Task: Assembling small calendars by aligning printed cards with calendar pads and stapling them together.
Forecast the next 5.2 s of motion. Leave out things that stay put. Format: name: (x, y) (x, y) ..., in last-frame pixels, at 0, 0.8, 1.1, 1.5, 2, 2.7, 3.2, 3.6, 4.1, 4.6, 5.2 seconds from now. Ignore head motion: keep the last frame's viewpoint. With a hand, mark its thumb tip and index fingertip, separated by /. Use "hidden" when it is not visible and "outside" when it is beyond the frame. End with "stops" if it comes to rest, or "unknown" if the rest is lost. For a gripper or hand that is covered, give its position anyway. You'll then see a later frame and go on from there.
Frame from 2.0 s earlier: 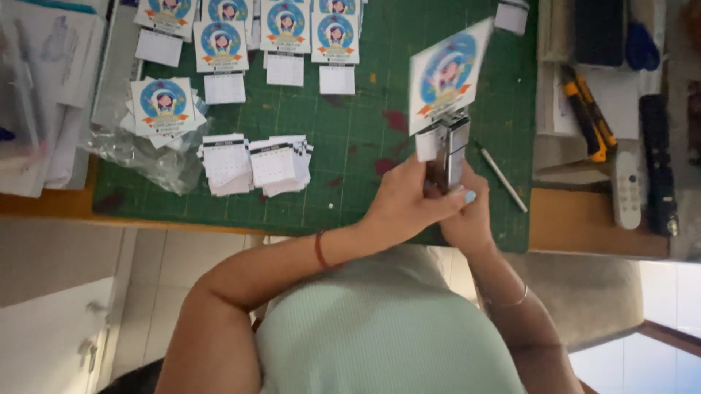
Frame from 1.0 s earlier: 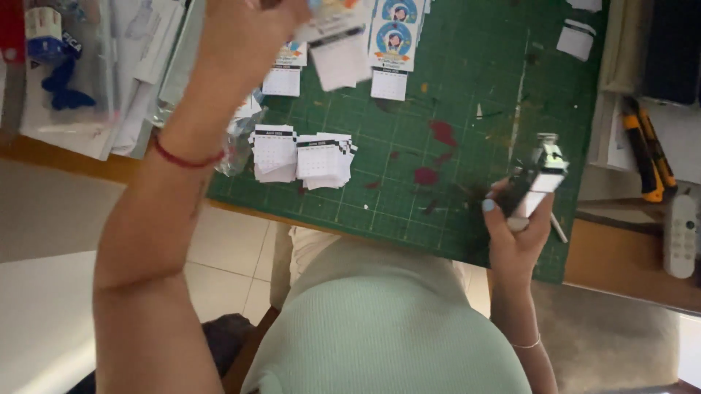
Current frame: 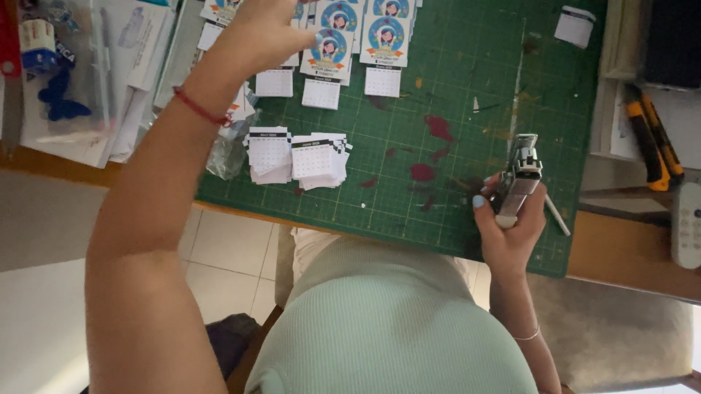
metal plier stapler: (519, 181) (597, 140) (587, 142) (589, 159) stops
silver craft knife: (556, 214) (556, 214) (556, 214) (565, 178) (639, 83) (623, 45) (566, 135) (541, 169) stops
small white calendar pad: (574, 26) (574, 26) (582, 27) (589, 27) (598, 27) (593, 20) (573, 70) (541, 149) (457, 190) (447, 188) (448, 188)
left hand: (316, 40)/(316, 7) (279, 143)/(290, 118) (301, 164)/(318, 138) (411, 137)/(429, 121) (554, 34)/(592, 25) (574, 29)/(582, 15) (592, 15)/(593, 22) (516, 168)/(525, 154) (430, 200)/(441, 169) (423, 191)/(430, 184) (421, 194)/(430, 187)
right hand: (480, 198)/(501, 184) (584, 166)/(620, 142) (574, 170)/(612, 151) (551, 201)/(558, 201) (624, 129)/(623, 106) (624, 76)/(611, 70) (569, 155)/(580, 149) (523, 195)/(507, 183) (468, 195)/(461, 188) (457, 196)/(454, 180) (457, 195)/(451, 182)

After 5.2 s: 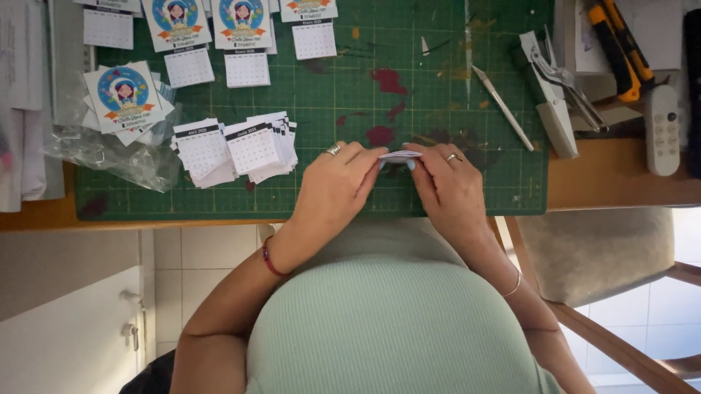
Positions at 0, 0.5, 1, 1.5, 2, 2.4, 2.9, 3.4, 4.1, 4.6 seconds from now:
small white calendar pad: (400, 158) (400, 156) (400, 158) (397, 163) (389, 167) (395, 166) stops
printed card with blue cartoon logo: (124, 96) (124, 96) (124, 96) (124, 96) (124, 96) (124, 96) (121, 100) (84, 87) (400, 131) (398, 126)
left hand: (377, 166)/(385, 157) (377, 164)/(383, 157) (375, 163)/(381, 157) (372, 168)/(374, 166) (356, 182)/(353, 172) (138, 112)/(74, 79) (141, 119)/(76, 80) (47, 79)/(31, 84) (383, 142)/(378, 116) (386, 141)/(376, 124)
right hand: (414, 161)/(406, 148) (417, 160)/(409, 155) (418, 160)/(409, 155) (417, 165)/(417, 166) (416, 165)/(416, 168) (418, 165)/(416, 170) (417, 165)/(415, 169) (419, 164)/(418, 165) (414, 163)/(418, 170) (413, 164)/(417, 171)

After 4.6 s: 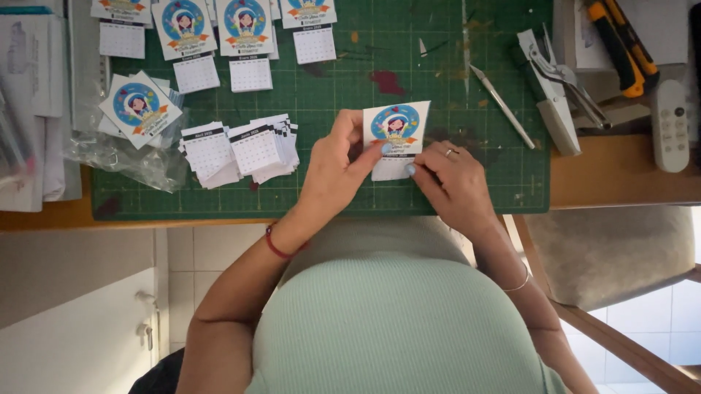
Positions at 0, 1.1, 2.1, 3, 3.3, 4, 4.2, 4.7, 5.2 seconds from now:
small white calendar pad: (394, 167) (407, 167) (411, 169) (411, 168) (411, 168) (410, 168) (414, 169) (417, 167) (407, 157)
printed card with blue cartoon logo: (395, 128) (392, 124) (393, 121) (392, 121) (394, 121) (392, 124) (396, 126) (393, 123) (379, 110)
left hand: (384, 143)/(373, 127) (393, 147)/(396, 152) (393, 149)/(395, 152) (391, 149)/(393, 151) (392, 148)/(394, 152) (391, 148)/(393, 153) (395, 154)/(395, 159) (395, 151)/(392, 162) (380, 142)/(380, 152)
right hand: (412, 165)/(416, 173) (415, 160)/(408, 168) (417, 158)/(409, 168) (417, 157)/(407, 163) (418, 156)/(410, 164) (420, 145)/(414, 147) (422, 142)/(416, 147) (447, 144)/(434, 132) (550, 104)/(569, 92)

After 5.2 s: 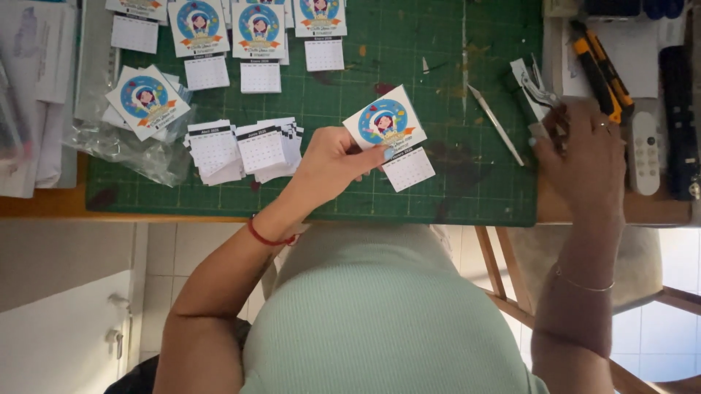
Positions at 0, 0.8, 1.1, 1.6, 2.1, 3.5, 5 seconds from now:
metal plier stapler: (539, 107) (508, 189) (458, 197) (434, 183) (438, 171) (440, 170) (514, 143)
small white calendar pad: (409, 169) (406, 159) (403, 145) (406, 148) (401, 144) (412, 154) (397, 146)
printed card with blue cartoon logo: (384, 124) (380, 110) (369, 97) (373, 102) (370, 100) (392, 102) (378, 91)
left hand: (384, 153)/(383, 163) (378, 144)/(372, 163) (366, 134)/(371, 145) (375, 135)/(378, 144) (371, 132)/(373, 143) (385, 141)/(390, 152) (371, 127)/(372, 138)
right hand: (540, 129)/(557, 119) (501, 233)/(490, 222) (462, 240)/(448, 208) (438, 225)/(429, 182) (441, 213)/(427, 177) (435, 203)/(431, 178) (499, 183)/(531, 150)

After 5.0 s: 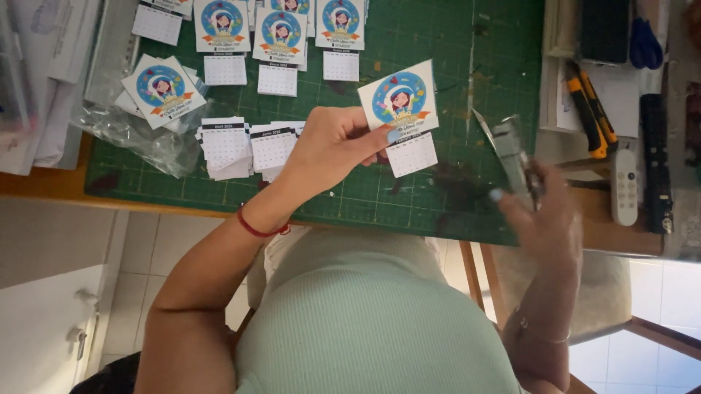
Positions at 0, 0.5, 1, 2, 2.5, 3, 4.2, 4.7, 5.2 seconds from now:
metal plier stapler: (515, 164) (521, 124) (531, 145) stops
small white calendar pad: (412, 154) (416, 180) (422, 178) (440, 178) (419, 175) (410, 165) (405, 164) (405, 159) (405, 158)
printed card with blue cartoon logo: (399, 102) (417, 134) (425, 135) (423, 116) (415, 116) stops
left hand: (390, 134)/(388, 145) (400, 157)/(394, 172) (402, 158)/(402, 167) (398, 130)/(383, 152) (417, 181)/(433, 175) (411, 167)/(429, 162) (405, 170)/(417, 162) (404, 168)/(417, 152) (404, 170)/(420, 151)
right hand: (499, 200)/(530, 172) (514, 152)/(540, 128) (433, 187)/(434, 167) (452, 182)/(443, 181) (427, 180)/(422, 183) (418, 171)/(414, 174) (419, 166)/(434, 164) (427, 168)/(431, 167) (419, 172)/(423, 174)

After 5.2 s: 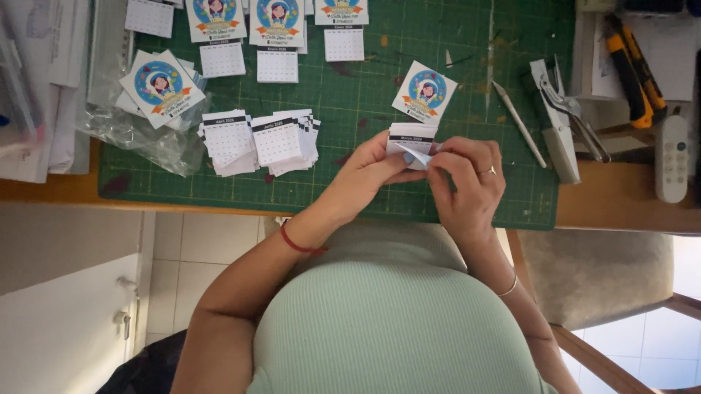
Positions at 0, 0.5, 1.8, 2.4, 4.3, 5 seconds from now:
small white calendar pad: (412, 143) (414, 148) (410, 185) (411, 181) (400, 178) (400, 178)
left hand: (411, 156)/(428, 134) (415, 157)/(431, 135) (368, 205)/(383, 182) (282, 162)/(283, 139) (249, 151)/(248, 134) (267, 154)/(266, 135)
right hand: (427, 158)/(432, 160) (428, 151)/(435, 129) (426, 179)/(420, 165) (425, 169)/(426, 158) unknown

